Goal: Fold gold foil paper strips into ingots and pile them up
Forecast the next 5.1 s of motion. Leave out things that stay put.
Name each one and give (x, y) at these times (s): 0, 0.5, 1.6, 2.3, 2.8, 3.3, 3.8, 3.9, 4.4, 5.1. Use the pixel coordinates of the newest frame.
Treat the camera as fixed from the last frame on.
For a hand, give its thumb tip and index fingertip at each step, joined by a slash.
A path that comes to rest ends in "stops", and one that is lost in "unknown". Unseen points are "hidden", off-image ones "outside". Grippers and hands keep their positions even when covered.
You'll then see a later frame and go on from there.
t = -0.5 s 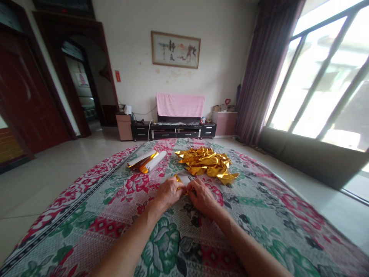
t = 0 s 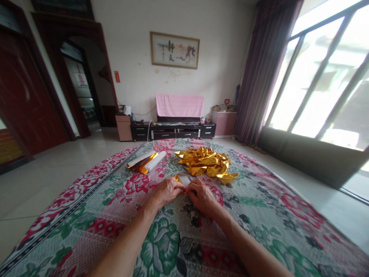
left hand: (183, 190)/(187, 190) (178, 188)/(181, 188) (168, 186)/(178, 180) (173, 189)/(180, 185) (173, 189)/(180, 182) (177, 191)/(181, 193) (177, 187)/(179, 192) (177, 189)/(180, 190) (175, 182)/(180, 177) (175, 182)/(177, 182)
right hand: (191, 192)/(186, 195) (192, 193)/(187, 195) (194, 191)/(188, 193) (193, 196)/(189, 193) (195, 192)/(190, 190) (195, 196)/(190, 195) (195, 191)/(190, 192) (196, 190)/(190, 191) (195, 184)/(190, 184) (195, 183)/(193, 184)

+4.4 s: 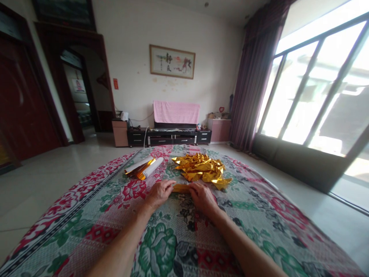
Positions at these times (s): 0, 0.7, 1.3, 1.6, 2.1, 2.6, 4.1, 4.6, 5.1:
left hand: (172, 187)/(177, 183) (172, 187)/(174, 187) (173, 187)/(175, 188) (173, 187)/(175, 189) (172, 189)/(176, 190) (173, 185)/(178, 186) (177, 185)/(177, 181) stops

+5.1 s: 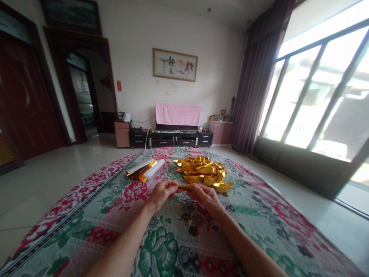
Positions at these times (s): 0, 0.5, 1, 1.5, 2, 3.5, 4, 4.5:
gold foil paper strip: (183, 188) (185, 189) (185, 191) (186, 191) (187, 192) (186, 197) (188, 195) (189, 193)
left hand: (178, 188)/(177, 185) (182, 190)/(183, 188) (183, 191)/(184, 190) (183, 192)/(185, 191) (185, 192)/(187, 190) (179, 193)/(185, 186) (187, 191)/(188, 198) (185, 188)/(186, 194)
right hand: (196, 186)/(189, 186) (191, 190)/(185, 189) (190, 193)/(183, 193) (191, 193)/(187, 198) (192, 194)/(189, 199) (193, 194)/(195, 202) (193, 196)/(190, 200) unknown

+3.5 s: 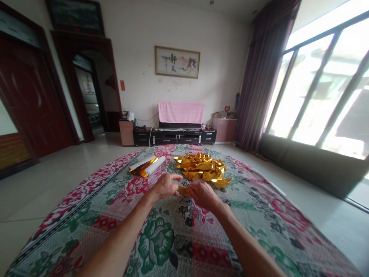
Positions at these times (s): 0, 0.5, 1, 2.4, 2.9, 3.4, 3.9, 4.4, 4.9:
left hand: (177, 187)/(183, 181) (185, 186)/(185, 192) (183, 183)/(184, 188) (176, 185)/(181, 183) (176, 185)/(182, 182) (182, 187)/(186, 186) (183, 187)/(184, 193) (180, 187)/(186, 186) (177, 188)/(185, 186)

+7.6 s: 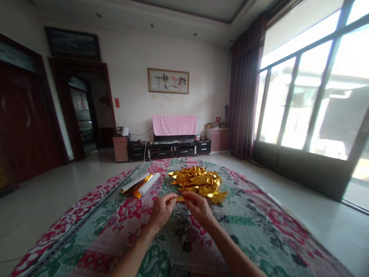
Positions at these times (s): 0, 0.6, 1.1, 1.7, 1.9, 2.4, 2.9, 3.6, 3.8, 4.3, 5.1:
gold foil paper strip: (180, 199) (180, 199) (180, 202) (181, 199) (180, 201) (176, 200) (171, 202) (171, 202) (172, 201) (171, 197) (172, 198)
left hand: (175, 199)/(178, 197) (176, 199)/(179, 198) (176, 200)/(179, 202) (179, 204)/(181, 198) (177, 205)/(180, 196) (172, 203)/(176, 195) (164, 202)/(169, 200) (164, 201)/(168, 202) (163, 200)/(167, 200) (166, 196)/(169, 194) (169, 197)/(172, 192)
right hand: (185, 201)/(182, 195) (185, 199)/(183, 193) (184, 203)/(181, 195) (187, 200)/(183, 199) (187, 200)/(182, 199) (185, 200)/(180, 198) (178, 200)/(174, 203) (179, 199)/(179, 205) (179, 199)/(179, 203) (178, 196)/(177, 195) (177, 196)/(173, 194)

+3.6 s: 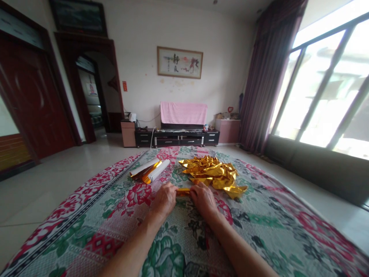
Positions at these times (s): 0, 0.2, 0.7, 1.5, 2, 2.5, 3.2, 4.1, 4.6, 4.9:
left hand: (175, 190)/(179, 191) (174, 189)/(178, 189) (178, 185)/(181, 183) (181, 187)/(184, 182) stops
right hand: (192, 190)/(191, 195) (192, 189)/(191, 194) (192, 186)/(190, 185) (191, 186)/(186, 184) stops

